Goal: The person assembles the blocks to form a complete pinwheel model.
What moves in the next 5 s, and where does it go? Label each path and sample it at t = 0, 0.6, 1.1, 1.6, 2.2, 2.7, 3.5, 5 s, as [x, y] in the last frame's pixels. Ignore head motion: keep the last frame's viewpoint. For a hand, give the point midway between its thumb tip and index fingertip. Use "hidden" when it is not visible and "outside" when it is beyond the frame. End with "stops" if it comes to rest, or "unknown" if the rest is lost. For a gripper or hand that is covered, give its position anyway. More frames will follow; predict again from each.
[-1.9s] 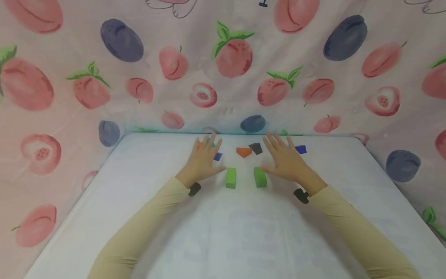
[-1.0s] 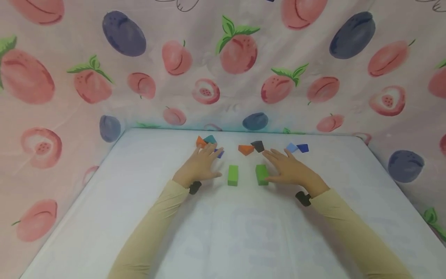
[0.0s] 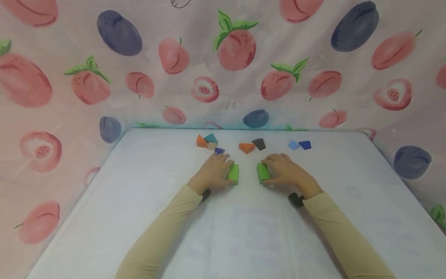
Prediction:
green rectangular block: [234, 174] [241, 181] [242, 184] [246, 187] stops
green rectangular block: [263, 173] [260, 171] [258, 171] [255, 171] [248, 168] stops
left hand: [235, 171] [242, 180] [240, 182] [243, 186] stops
right hand: [264, 172] [260, 171] [263, 170] [259, 170] [251, 167] [252, 167] stops

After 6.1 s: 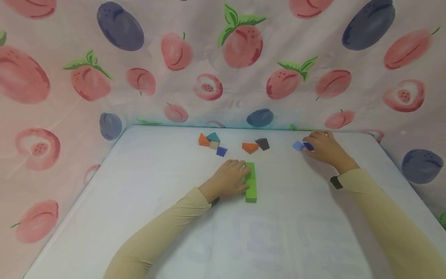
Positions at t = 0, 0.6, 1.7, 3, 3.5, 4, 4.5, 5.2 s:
light blue block: [298, 146] [297, 145] [291, 152] [268, 157] [256, 157] [252, 158] [249, 160] [248, 160]
right hand: [305, 146] [300, 143] [293, 152] [269, 156] [257, 156] [254, 157] [251, 160] [249, 160]

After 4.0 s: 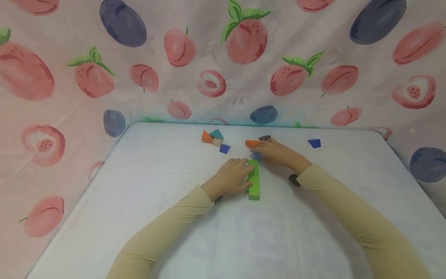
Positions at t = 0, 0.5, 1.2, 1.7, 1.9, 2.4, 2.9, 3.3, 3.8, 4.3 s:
right hand: [257, 155] [254, 157] [253, 158] [253, 158] [253, 158] [261, 154] [290, 147] [309, 144] stops

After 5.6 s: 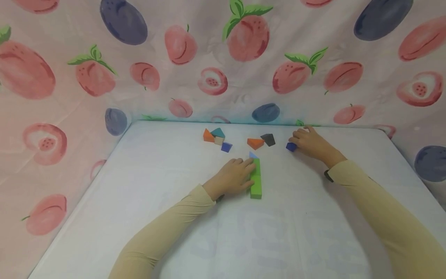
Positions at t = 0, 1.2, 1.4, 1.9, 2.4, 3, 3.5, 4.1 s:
orange kite-shaped block: [255, 143] [254, 143] [254, 144] [257, 150] [258, 153] stops
right hand: [295, 144] [261, 144] [261, 145] [266, 147] [265, 152] stops

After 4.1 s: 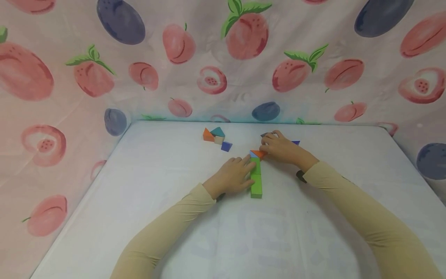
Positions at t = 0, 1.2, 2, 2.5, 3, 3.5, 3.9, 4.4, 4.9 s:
dark blue block: [296, 143] [296, 143] [296, 143] [296, 143] [296, 143] [296, 143] [292, 144] [281, 146] [266, 146]
right hand: [264, 154] [264, 154] [264, 157] [266, 156] [268, 152] [292, 144] [294, 145] [283, 145] [269, 146]

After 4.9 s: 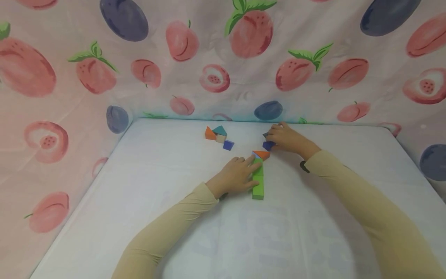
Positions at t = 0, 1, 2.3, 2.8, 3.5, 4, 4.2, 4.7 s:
dark blue block: [268, 145] [260, 145] [254, 147] [252, 149] [252, 149] [252, 148] [255, 147] [257, 147]
right hand: [271, 146] [267, 144] [260, 145] stops

